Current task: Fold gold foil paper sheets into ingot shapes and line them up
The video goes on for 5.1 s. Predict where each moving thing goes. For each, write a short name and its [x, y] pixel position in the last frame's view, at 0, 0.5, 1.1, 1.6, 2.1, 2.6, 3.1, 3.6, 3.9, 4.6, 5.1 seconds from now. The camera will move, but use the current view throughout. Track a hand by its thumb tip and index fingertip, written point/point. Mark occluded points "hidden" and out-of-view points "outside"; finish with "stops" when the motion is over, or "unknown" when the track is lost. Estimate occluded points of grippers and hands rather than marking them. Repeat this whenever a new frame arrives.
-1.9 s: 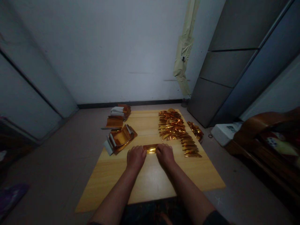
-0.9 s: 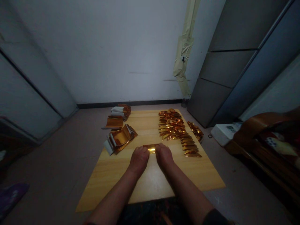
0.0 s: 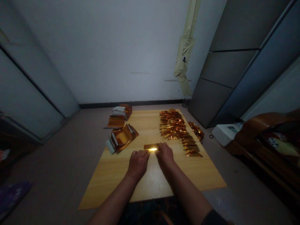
gold foil paper sheet: [152, 149] [153, 148] [148, 148] [147, 148] [150, 148] [150, 148] [152, 148] [153, 151] [153, 150] [153, 153] [153, 155]
left hand: [148, 156]/[150, 154] [147, 157]/[150, 154] [146, 157]/[151, 154] [143, 158]/[147, 155] [144, 158]/[147, 155] [144, 157]/[147, 155] [147, 152]/[148, 153] [148, 154]/[146, 157] [146, 154]/[146, 155] [144, 159]/[149, 155] [146, 163]/[150, 157]
right hand: [158, 151]/[158, 150] [168, 149]/[166, 150] [152, 150]/[149, 151] [149, 150]/[149, 149] [155, 148]/[155, 147] [156, 152]/[154, 148] [159, 152]/[156, 152] [161, 152]/[160, 150] [163, 154]/[160, 148] [162, 158]/[158, 157] [160, 160]/[158, 159]

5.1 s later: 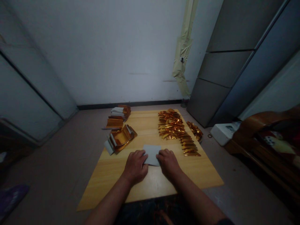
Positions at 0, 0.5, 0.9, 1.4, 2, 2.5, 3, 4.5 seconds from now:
left hand: [145, 163]/[149, 157] [148, 155]/[149, 158] [148, 155]/[148, 158] [146, 156]/[149, 147] [147, 157]/[149, 156] [146, 158]/[149, 155] [146, 159]/[148, 158] [148, 159]/[149, 152]
right hand: [159, 160]/[157, 159] [158, 154]/[157, 147] [157, 149]/[155, 144] [154, 156]/[152, 154] [153, 158]/[154, 156] [154, 158]/[150, 153] [155, 157]/[151, 153] [157, 157]/[156, 157]

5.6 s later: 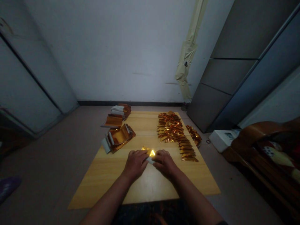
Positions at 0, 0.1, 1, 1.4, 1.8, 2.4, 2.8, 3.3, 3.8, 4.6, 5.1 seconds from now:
left hand: [146, 162]/[150, 157] [147, 162]/[150, 157] [144, 163]/[148, 162] [144, 162]/[148, 162] [146, 163]/[150, 162] [146, 164]/[150, 165] [145, 165]/[149, 164] [145, 157]/[147, 157] [143, 163]/[149, 160] [145, 164]/[147, 163] [144, 160]/[147, 158]
right hand: [154, 163]/[152, 162] [154, 161]/[152, 162] [153, 158]/[154, 161] [154, 157]/[154, 160] [154, 157]/[154, 159] [158, 158]/[154, 157] [156, 156]/[152, 156] [151, 162]/[148, 161] [152, 162]/[148, 162] [149, 165]/[148, 163] [148, 164]/[148, 163]

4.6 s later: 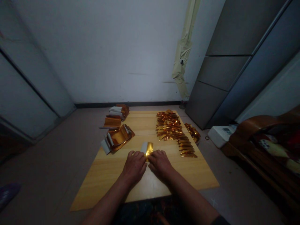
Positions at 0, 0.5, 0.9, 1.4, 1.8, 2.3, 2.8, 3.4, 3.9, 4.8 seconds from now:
left hand: [145, 163]/[147, 162] [144, 159]/[147, 157] [144, 161]/[147, 158] [141, 161]/[146, 159] [141, 161]/[146, 159] [140, 164]/[146, 159] [140, 164]/[146, 159] [141, 163]/[147, 160] [141, 159]/[144, 158] [143, 156]/[144, 155]
right hand: [149, 164]/[148, 161] [148, 162]/[148, 162] [147, 162]/[147, 161] [147, 157]/[148, 158] [146, 154]/[147, 155] [146, 154]/[147, 155] [147, 154]/[148, 155] [149, 155]/[148, 155] [153, 154]/[150, 154] [150, 162]/[150, 164]

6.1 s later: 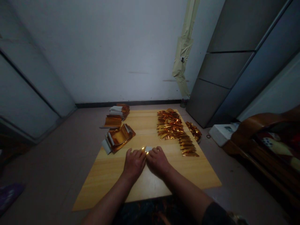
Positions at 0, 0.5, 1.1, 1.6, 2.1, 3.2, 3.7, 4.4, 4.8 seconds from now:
left hand: [145, 157]/[147, 154] [144, 157]/[147, 153] [143, 160]/[149, 155] [141, 162]/[150, 156] [143, 164]/[150, 156] [145, 164]/[150, 158] [146, 163]/[150, 158] [144, 155]/[147, 155] [146, 154]/[148, 154]
right hand: [148, 158]/[147, 159] [154, 159]/[152, 161] [153, 156]/[154, 158] [153, 153]/[154, 155] [153, 154]/[154, 154] [155, 155]/[153, 152] [155, 153]/[153, 152] [150, 166]/[148, 165] [151, 164]/[149, 165]

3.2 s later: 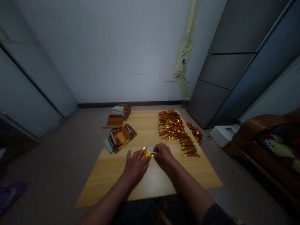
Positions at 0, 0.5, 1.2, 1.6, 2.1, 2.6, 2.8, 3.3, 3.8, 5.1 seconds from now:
left hand: [146, 163]/[151, 158] [147, 163]/[151, 158] [145, 155]/[148, 155] [147, 154]/[149, 154] [145, 159]/[149, 159] [143, 161]/[149, 159] [143, 161]/[150, 158] [143, 162]/[150, 160] [144, 162]/[149, 160] [146, 165]/[152, 160]
right hand: [156, 155]/[154, 152] [156, 154]/[154, 152] [151, 166]/[149, 164] [152, 164]/[150, 165] [151, 162]/[150, 162] [150, 159]/[147, 161] [152, 160]/[148, 160] [151, 156]/[149, 158] [150, 156]/[149, 156] [157, 155]/[154, 155]

